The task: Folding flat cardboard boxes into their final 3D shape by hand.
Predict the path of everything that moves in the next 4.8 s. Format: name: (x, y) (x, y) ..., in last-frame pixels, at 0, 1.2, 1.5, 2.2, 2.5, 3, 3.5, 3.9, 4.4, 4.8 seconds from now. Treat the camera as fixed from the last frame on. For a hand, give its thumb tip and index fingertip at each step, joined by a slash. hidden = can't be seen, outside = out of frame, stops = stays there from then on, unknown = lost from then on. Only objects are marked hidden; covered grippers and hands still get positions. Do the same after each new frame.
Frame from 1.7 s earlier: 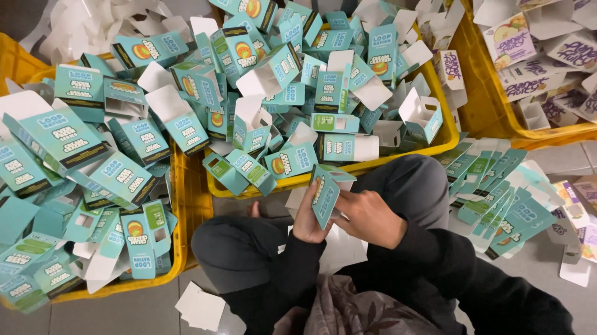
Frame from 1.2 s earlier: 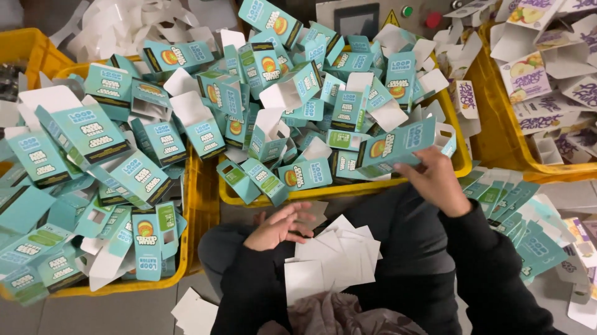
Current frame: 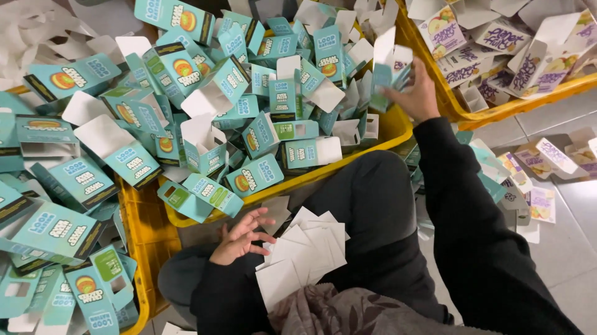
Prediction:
teal cream cracker box: (390, 74) (362, 112) (362, 112) (362, 112) (362, 112) (362, 112) hidden hidden hidden hidden
teal cream cracker box: hidden hidden (431, 135) (300, 234) (272, 235) (256, 249) (266, 245) (274, 211) (291, 219) (294, 230)
teal box with open white flap: (308, 153) (308, 153) (308, 153) (308, 153) (306, 150) (309, 152) (342, 82) (325, 114) stops
left hand: (254, 236)/(265, 211) (253, 237)/(266, 212) (257, 239)/(265, 215) (291, 276)/(305, 236) (268, 255)/(270, 237) (257, 271)/(256, 246) (264, 265)/(267, 245) (287, 231)/(279, 211) (309, 246)/(289, 208) (301, 249)/(299, 205)
right hand: (382, 91)/(407, 58) (412, 146)/(428, 145) (433, 141)/(449, 146) (317, 222)/(329, 218) (314, 160)/(325, 150) (323, 161)/(317, 156) (357, 90)/(353, 87) (303, 240)/(305, 163) (301, 266)/(296, 205) (313, 247)/(293, 222)

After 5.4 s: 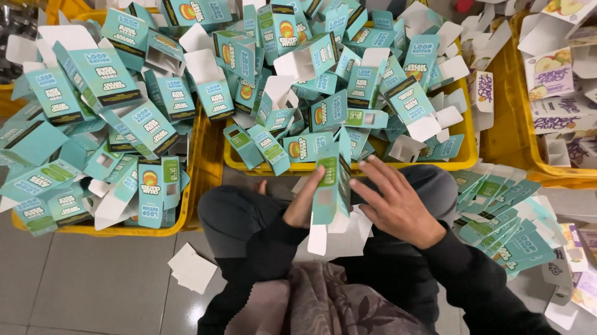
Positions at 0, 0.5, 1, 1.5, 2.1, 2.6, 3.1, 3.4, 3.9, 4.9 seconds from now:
teal cream cracker box: (332, 186) (362, 152) (350, 166) (335, 179) (354, 192) (352, 214) (349, 206) (349, 202) (356, 204) (355, 203)
left hand: (326, 169)/(342, 170) (352, 195)/(325, 153) (359, 199)/(319, 149) (334, 185)/(316, 150) (356, 207)/(328, 155) (353, 214)/(338, 186) (358, 211)/(320, 165) (365, 224)/(321, 165) (369, 227)/(325, 168) (366, 227)/(322, 163)
right hand: (361, 198)/(348, 177) (350, 176)/(388, 136) (374, 176)/(375, 148) (372, 190)/(378, 154) (360, 195)/(376, 147) (358, 200)/(370, 198) (359, 182)/(366, 176) (368, 181)/(361, 180) (368, 176)/(359, 170) (356, 193)/(350, 173)

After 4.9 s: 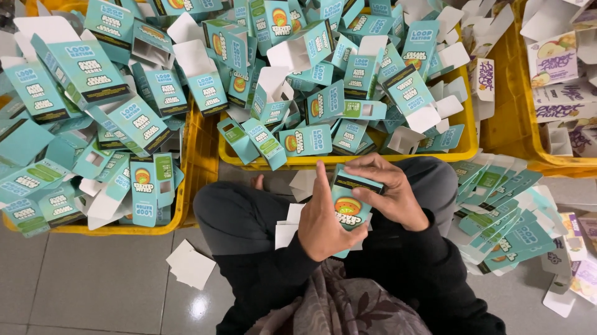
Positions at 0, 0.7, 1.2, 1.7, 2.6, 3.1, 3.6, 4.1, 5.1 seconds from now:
teal cream cracker box: (353, 200) (314, 155) (327, 163) (320, 166) (316, 171) (344, 157) (347, 160) (346, 155) (332, 158)
white cardboard insert: hidden hidden (324, 230) (425, 181) (460, 189) (458, 191) (434, 166) (345, 149) (333, 154)
left hand: (364, 225)/(318, 160) (312, 137)/(304, 122) (314, 151)/(311, 139) (310, 147)/(303, 141) (314, 152)/(310, 146) (338, 138)/(358, 144) (331, 141)/(348, 151) (326, 138)/(341, 148) (322, 139)/(337, 147)
right hand: (353, 190)/(347, 169) (356, 209)/(355, 192) (312, 262)/(310, 227) (437, 186)/(440, 176) (462, 201)/(472, 180) (462, 200)/(456, 186) (431, 178)/(437, 160) (355, 152)/(340, 147) (342, 144)/(339, 151)

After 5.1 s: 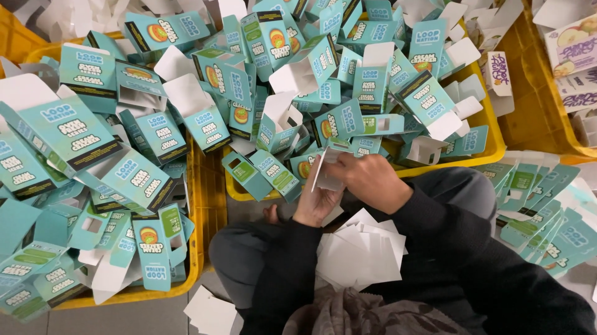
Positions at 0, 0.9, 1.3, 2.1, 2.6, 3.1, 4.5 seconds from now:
teal cream cracker box: (328, 169) (351, 149) (406, 32) (350, 66) stops
teal box with open white flap: (429, 104) (429, 104) (429, 104) (420, 102) (437, 86) (414, 106) (422, 107)
left hand: (315, 155)/(333, 161) (315, 154)/(336, 152) (308, 151)/(331, 144) (305, 156)/(325, 150) (308, 157)/(325, 150) (309, 159)/(324, 151) (334, 174)/(351, 161)
right hand: (340, 164)/(337, 171) (358, 168)/(360, 155) (421, 14)/(425, 35) (421, 124)/(439, 97) (439, 103)/(455, 82) (422, 140)/(422, 137) (412, 229)/(400, 226)

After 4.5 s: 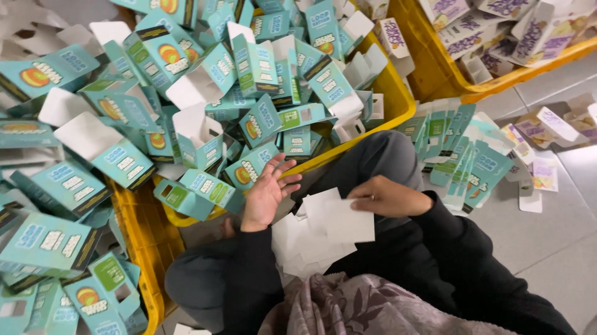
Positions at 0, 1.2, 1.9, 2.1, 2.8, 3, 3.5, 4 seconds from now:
white cardboard insert: (350, 221) (345, 243) stops
teal cream cracker box: hidden (394, 100) (272, 175) (260, 159) (284, 155) (275, 163) (271, 160) (272, 171)
left hand: (268, 174)/(283, 155) (308, 195)/(303, 156) (269, 193)/(276, 171) (268, 165)/(265, 168) (316, 209)/(271, 157) (307, 201)/(265, 155) (256, 177)/(277, 166) (268, 179)/(237, 151)
right hand: (355, 203)/(344, 203) (421, 114)/(428, 120) (290, 164)/(285, 144) (306, 164)/(286, 134) (273, 191)/(288, 127) (273, 207)/(277, 130) (279, 190)/(287, 119) (275, 186)/(280, 131)

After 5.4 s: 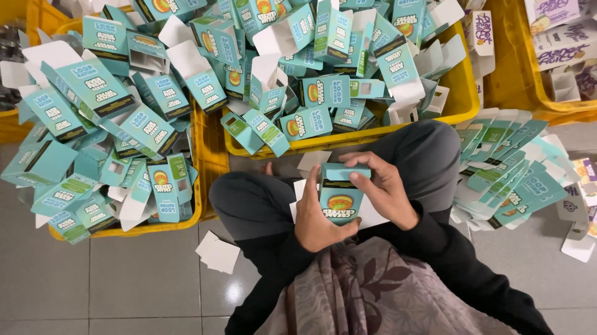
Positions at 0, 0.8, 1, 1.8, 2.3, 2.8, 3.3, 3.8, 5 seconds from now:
white cardboard insert: (373, 212) (373, 212) (373, 212) (362, 212) (376, 195) (442, 154) (446, 152) (437, 150) (310, 153)
teal cream cracker box: (342, 194) (338, 182) (335, 178) (301, 167) (301, 171) (307, 172) (308, 172) (311, 167) (324, 150)
left hand: (363, 220)/(319, 163) (353, 210)/(315, 146) (352, 205)/(310, 144) (291, 161)/(278, 148) (289, 160)/(284, 158) (297, 161)/(303, 163) (296, 160)/(305, 162) (299, 155)/(315, 158) (307, 142)/(323, 148)
right hand: (350, 174)/(345, 168) (342, 177)/(334, 157) (341, 174)/(332, 156) (363, 208)/(354, 186) (380, 199)/(379, 197) (466, 172)/(453, 169) (427, 176)/(449, 173) (432, 168)/(431, 154) (333, 177)/(310, 158)

